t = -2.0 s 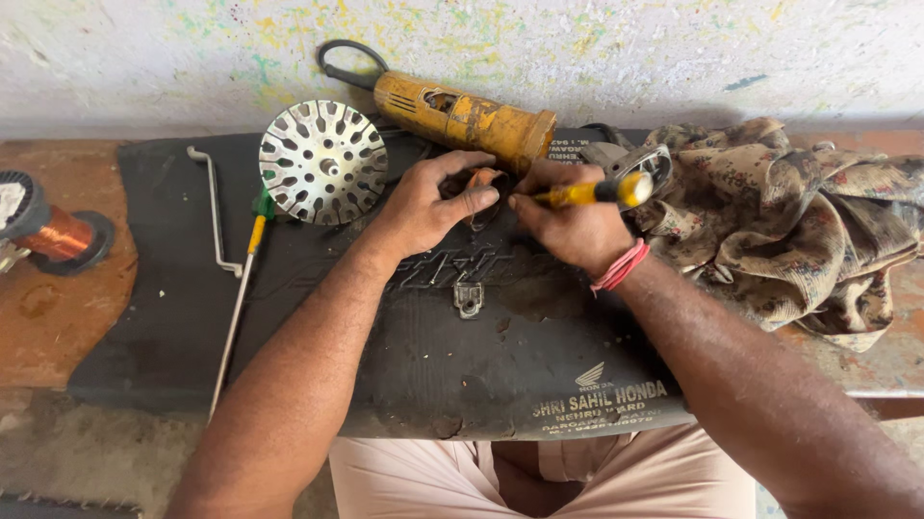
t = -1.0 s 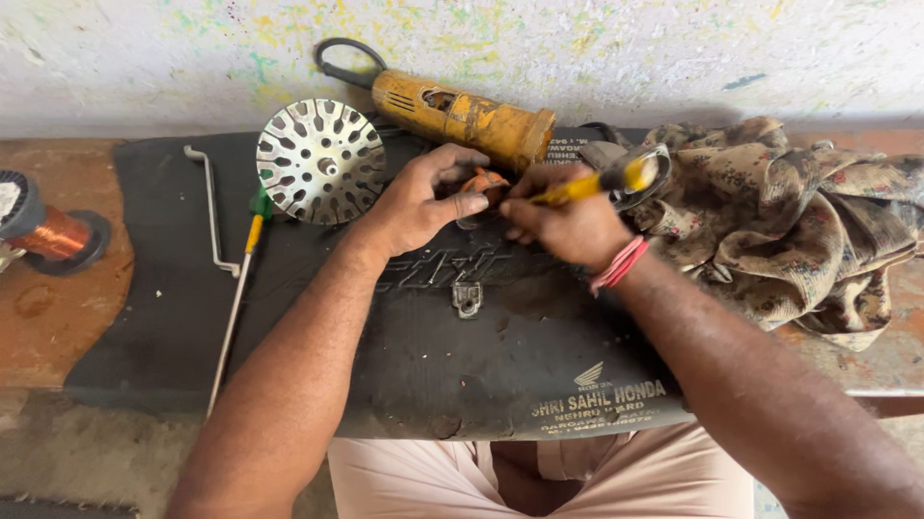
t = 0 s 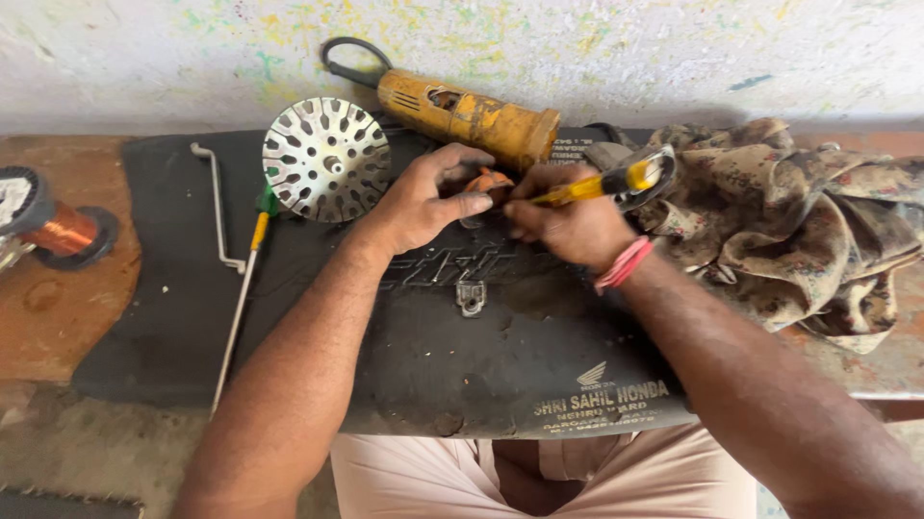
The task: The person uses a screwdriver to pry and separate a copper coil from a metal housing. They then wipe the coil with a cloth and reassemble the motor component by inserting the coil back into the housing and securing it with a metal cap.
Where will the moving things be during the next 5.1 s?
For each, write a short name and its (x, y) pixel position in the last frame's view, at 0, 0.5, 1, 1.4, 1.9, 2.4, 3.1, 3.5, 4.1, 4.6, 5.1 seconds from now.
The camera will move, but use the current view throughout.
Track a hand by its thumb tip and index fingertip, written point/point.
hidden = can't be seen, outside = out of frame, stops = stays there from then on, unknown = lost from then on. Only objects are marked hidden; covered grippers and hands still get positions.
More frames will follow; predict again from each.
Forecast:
yellow and black screwdriver: (583, 189) (580, 194) (585, 185) (593, 184) (688, 175) (639, 177) (628, 189) (606, 189) (573, 182) stops
copper-orange ring-shaped motor part: (487, 192) (488, 189) (487, 193) (491, 195) (477, 192) (466, 189) (469, 190) (480, 195) (485, 191) stops
left hand: (489, 203)/(493, 163) (487, 206)/(492, 166) (488, 206)/(493, 163) (490, 209)/(492, 164) (496, 221)/(496, 161) (493, 205)/(479, 162) (492, 195)/(483, 168) (494, 201)/(488, 165) (495, 188)/(497, 162) stops
right hand: (513, 212)/(516, 213) (508, 212)/(511, 213) (511, 214)/(512, 216) (514, 208)/(519, 210) (582, 168)/(583, 172) (546, 192)/(553, 198) (539, 197)/(546, 199) (531, 210)/(530, 203) (506, 201)/(515, 202) (510, 201)/(517, 192) (511, 207)/(515, 199)

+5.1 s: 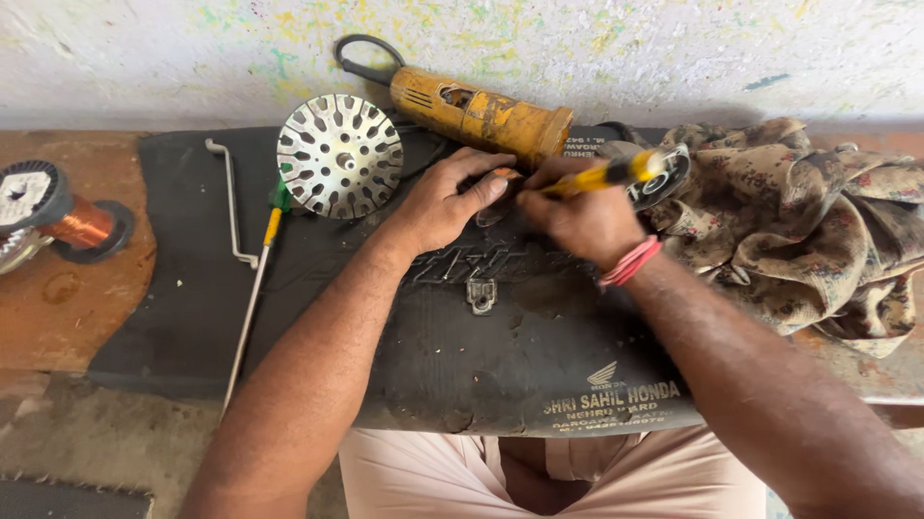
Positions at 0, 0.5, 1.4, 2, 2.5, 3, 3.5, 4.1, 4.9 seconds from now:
yellow and black screwdriver: (589, 179) (579, 197) (585, 183) (615, 173) (582, 201) (606, 176) (601, 179) (590, 186) (587, 200)
left hand: (508, 183)/(511, 158) (506, 183)/(512, 160) (508, 188)/(514, 160) (510, 187)/(512, 159) (507, 186)/(511, 161) (506, 189)/(512, 158) (501, 193)/(513, 163) (498, 193)/(505, 162) (486, 196)/(499, 167)
right hand: (525, 203)/(529, 195) (522, 205)/(529, 193) (525, 207)/(532, 201) (542, 188)/(546, 189) (521, 201)/(522, 192) (525, 196)/(528, 196) (521, 204)/(528, 211) (519, 213)/(522, 213) (512, 222)/(509, 210)

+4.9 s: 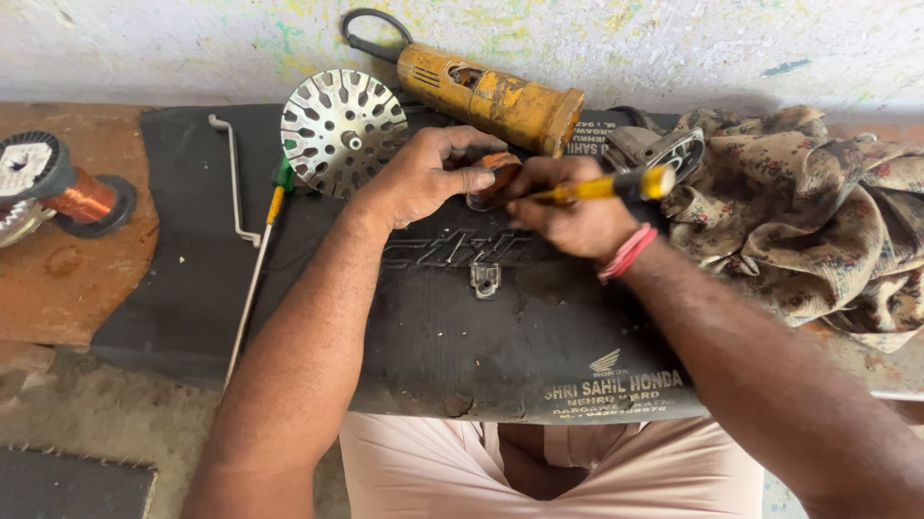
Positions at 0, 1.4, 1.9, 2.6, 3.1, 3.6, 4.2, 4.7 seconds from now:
yellow and black screwdriver: (589, 189) (567, 226) (594, 210) (577, 213) (563, 216) (592, 200) (566, 201) (674, 174)
left hand: (486, 184)/(500, 154) (477, 190)/(495, 155) (478, 190)/(496, 156) (482, 188)/(500, 157) (485, 183)/(499, 154) (479, 185)/(496, 157) (489, 182)/(505, 152) (507, 201)/(510, 154)
right hand: (512, 210)/(509, 198) (506, 222)/(508, 213) (509, 222)/(505, 216) (512, 216)/(506, 209) (507, 218)/(507, 205) (512, 215)/(513, 207) (508, 218)/(502, 203) (568, 171)/(575, 169)

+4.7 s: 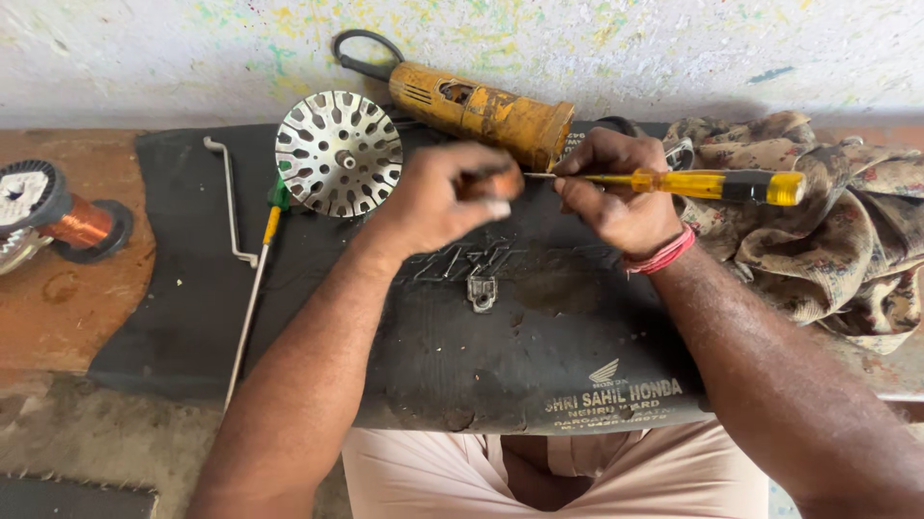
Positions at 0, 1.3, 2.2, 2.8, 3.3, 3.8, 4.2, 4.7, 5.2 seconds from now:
yellow and black screwdriver: (667, 182) (622, 188) (589, 174) (666, 149) outside outside (917, 173) (901, 220) (901, 220)
copper-orange ring-shaped motor part: (494, 185) (490, 192) (488, 188) (494, 189) (512, 222) (509, 217) (503, 175) (498, 179) (510, 174)
dirty floral cloth: (798, 219) (798, 219) (798, 219) (798, 219) (798, 219) (798, 219) (801, 238) (749, 234) (678, 217)
left hand: (503, 212)/(505, 165) (494, 186)/(502, 161) (505, 189)/(503, 155) (502, 198)/(506, 155) (509, 261)/(521, 207) (495, 255)/(511, 211) (514, 212)/(492, 196) (479, 213)/(516, 129) (517, 183)/(533, 175)
right hand: (563, 181)/(569, 179) (542, 199)/(535, 193) (518, 194)/(523, 198) (565, 158)/(561, 174) (861, 156)/(892, 129) (895, 241)/(911, 220) (735, 289)/(732, 275) (644, 167)/(634, 170) (512, 238)/(476, 213)

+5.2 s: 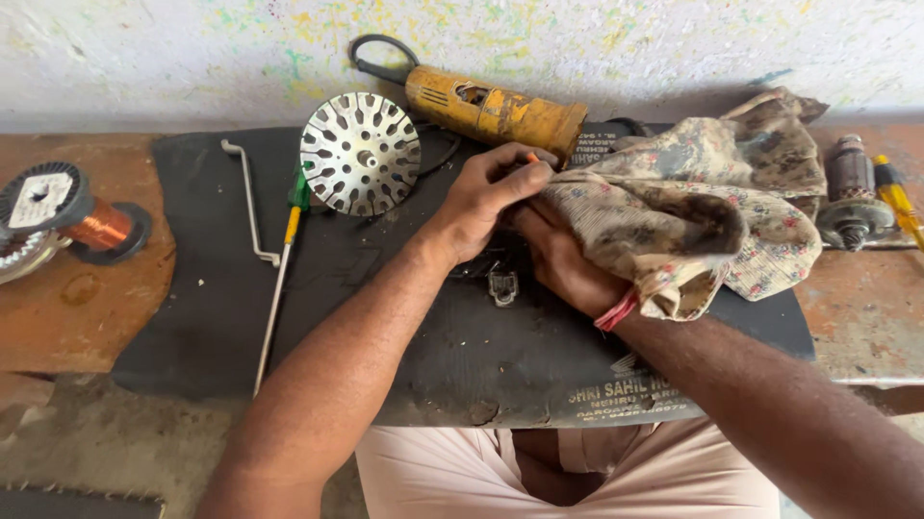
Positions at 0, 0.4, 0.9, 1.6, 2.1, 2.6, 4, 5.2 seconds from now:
copper-orange ring-shaped motor part: (528, 167) (530, 164) hidden hidden hidden (506, 161) (509, 175) (534, 203)
dirty floral cloth: (693, 205) (696, 200) (697, 189) (700, 188) (697, 191) (721, 189) (703, 187) (699, 182)
left hand: (537, 175)/(550, 168) (540, 171)/(545, 156) (519, 151)/(520, 144) (526, 149)/(527, 139) (524, 160)/(524, 149) (481, 132)/(511, 129) (513, 143)/(515, 137) (544, 197)/(561, 170)
right hand: (530, 229)/(496, 204) (515, 214)/(507, 199) (527, 221)/(516, 202) (534, 206)/(524, 195) (519, 223)/(514, 215) (594, 167)/(596, 163) (523, 222)/(502, 198) (602, 139)/(603, 96)

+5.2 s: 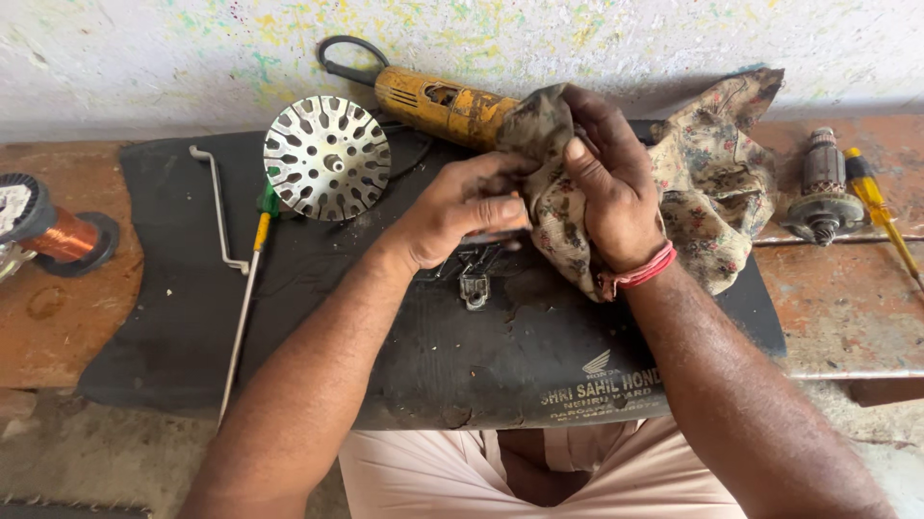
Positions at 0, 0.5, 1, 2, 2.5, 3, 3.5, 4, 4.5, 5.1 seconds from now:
copper-orange ring-shaped motor part: (505, 211) (473, 184) (440, 154) (483, 163) (475, 157) (479, 161) (467, 169) (485, 157) (490, 166) (457, 159)
dirty floral cloth: (671, 187) (659, 182) (653, 172) (642, 188) (646, 188) (652, 186) (664, 186) (654, 188) (657, 186) (663, 188)
left hand: (512, 206)/(534, 176) (461, 135)/(484, 150) (390, 107)/(455, 102) (505, 173)/(496, 151) (492, 160)/(489, 145) (496, 168)/(491, 150) (468, 160)/(473, 132) (503, 173)/(493, 142) (507, 179)/(497, 149) (435, 131)/(460, 114)
right hand: (572, 145)/(573, 101) (516, 231)/(554, 219) (594, 164)/(611, 176) (497, 225)/(477, 212) (503, 224)/(484, 204) (488, 229)/(484, 219) (555, 165)/(547, 161) (497, 222)/(492, 194) (487, 230)/(480, 216) (544, 176)/(526, 169)

